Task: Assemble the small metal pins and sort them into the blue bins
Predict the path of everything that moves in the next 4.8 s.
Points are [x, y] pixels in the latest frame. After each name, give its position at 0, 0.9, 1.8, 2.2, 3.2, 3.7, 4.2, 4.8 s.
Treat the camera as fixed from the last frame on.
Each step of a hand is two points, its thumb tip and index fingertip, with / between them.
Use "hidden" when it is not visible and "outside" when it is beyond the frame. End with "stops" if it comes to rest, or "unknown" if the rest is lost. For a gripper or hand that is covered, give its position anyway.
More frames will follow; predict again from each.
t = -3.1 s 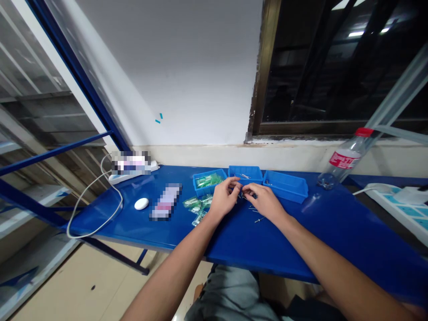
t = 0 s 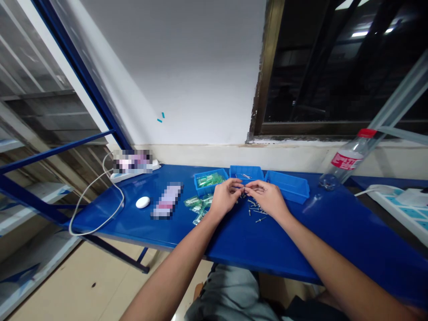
small metal pin: hidden hidden hidden hidden [245, 195] [245, 187] stops
right hand: [246, 189]/[246, 188] [249, 190]/[247, 188] [247, 190]/[246, 187] [249, 190]/[243, 186] [260, 183]/[258, 184] [248, 188]/[246, 187] [249, 190]/[246, 187] [250, 191]/[246, 191]

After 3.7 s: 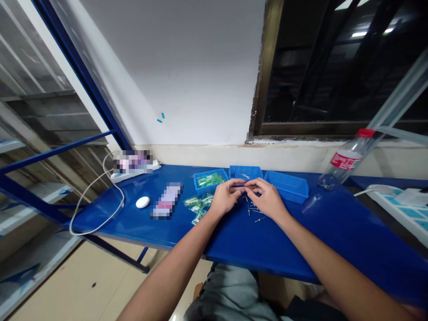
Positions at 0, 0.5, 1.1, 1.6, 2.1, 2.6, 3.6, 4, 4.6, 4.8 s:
left hand: [244, 191]/[246, 183] [245, 189]/[249, 179] [246, 191]/[247, 189] [243, 193]/[245, 185] [248, 190]/[248, 190] [242, 192]/[244, 189] [243, 192]/[246, 186] [244, 191]/[244, 180] [247, 201]/[253, 199] [246, 200]/[250, 198]
right hand: [247, 188]/[245, 187] [248, 190]/[245, 187] [249, 191]/[245, 191] [247, 190]/[246, 187] [250, 191]/[246, 188] [247, 190]/[247, 188] [246, 191]/[245, 189] [248, 190]/[243, 187] [269, 182]/[267, 185] [267, 181]/[267, 184]

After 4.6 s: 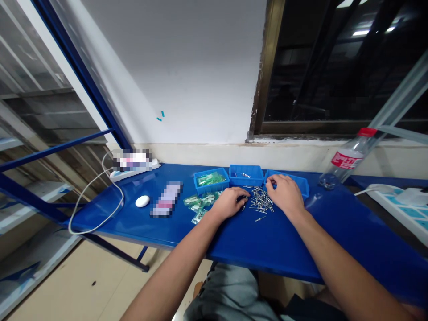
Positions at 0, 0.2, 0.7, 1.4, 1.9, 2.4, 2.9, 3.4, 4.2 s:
small metal pin: hidden [245, 198] [245, 185] stops
left hand: [247, 200]/[254, 198] [246, 200]/[251, 197] [244, 189]/[246, 183] [248, 188]/[247, 180] [246, 190]/[245, 186] [245, 189]/[244, 184] [245, 192]/[246, 188] stops
right hand: [269, 181]/[268, 184] [268, 181]/[268, 183] [251, 188]/[247, 189] stops

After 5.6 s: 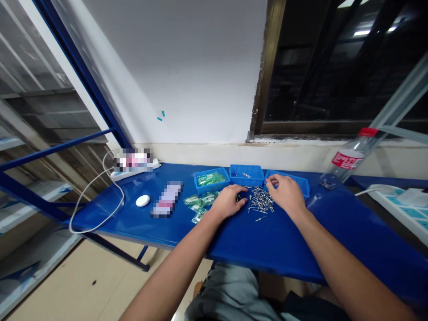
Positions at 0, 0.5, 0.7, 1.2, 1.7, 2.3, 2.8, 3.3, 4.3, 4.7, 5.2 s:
left hand: [247, 200]/[249, 191] [241, 196]/[247, 192] [243, 197]/[247, 194] [231, 188]/[241, 179] [239, 186]/[244, 181] [248, 189]/[250, 189] [244, 192]/[247, 189] [244, 189]/[245, 181] [245, 189]/[246, 191] [244, 191]/[246, 189] [241, 191]/[246, 188]
right hand: [268, 181]/[268, 183] [265, 179]/[266, 182] [259, 182]/[256, 184] [238, 206]/[234, 207] [244, 199]/[240, 202] [249, 190]/[245, 188] [248, 189]/[245, 190] [249, 190]/[245, 189] [250, 191]/[246, 189] [249, 189]/[244, 188] [246, 189]/[247, 187]

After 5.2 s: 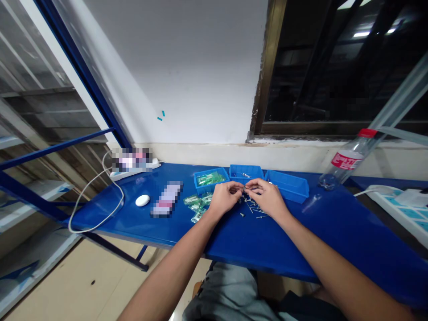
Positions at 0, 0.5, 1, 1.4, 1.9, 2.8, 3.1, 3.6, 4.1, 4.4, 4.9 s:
small metal pin: [244, 188] [244, 187] [245, 187] [261, 179] hidden hidden hidden hidden hidden hidden hidden
left hand: [241, 192]/[246, 188] [242, 189]/[242, 187] [243, 188]/[241, 184] [251, 200]/[251, 195] [242, 198]/[247, 196] [238, 199]/[248, 196] [237, 197]/[247, 194] [241, 194]/[242, 192] [238, 189]/[245, 187] [237, 187]/[242, 174] [240, 192]/[240, 170]
right hand: [246, 190]/[247, 187] [246, 189]/[247, 185] [247, 189]/[246, 182] [262, 181]/[258, 178] [268, 180]/[269, 183] [254, 185]/[252, 188] [253, 185]/[252, 188] [252, 186]/[250, 189] [251, 187]/[249, 189] [251, 187]/[248, 189] [249, 192]/[237, 189]

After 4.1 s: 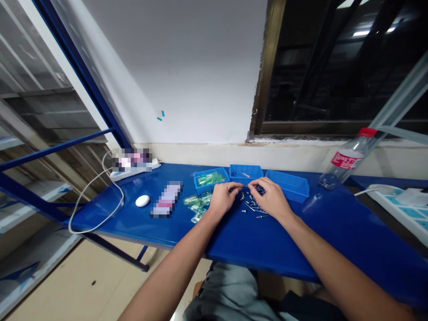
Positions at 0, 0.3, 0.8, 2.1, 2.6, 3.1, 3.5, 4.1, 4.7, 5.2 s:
left hand: [239, 189]/[245, 187] [238, 187]/[242, 174] [240, 191]/[240, 170] [247, 187]/[248, 181] [244, 189]/[241, 176] [244, 196]/[246, 178] [245, 189]/[244, 172] [242, 184]/[241, 177] stops
right hand: [251, 187]/[250, 189] [251, 187]/[248, 189] [249, 192]/[237, 189] [250, 185]/[248, 183] [247, 187]/[246, 187] [247, 193]/[246, 195] [251, 187]/[252, 190] [248, 187]/[249, 189] [245, 191]/[242, 174] [244, 185]/[244, 184]

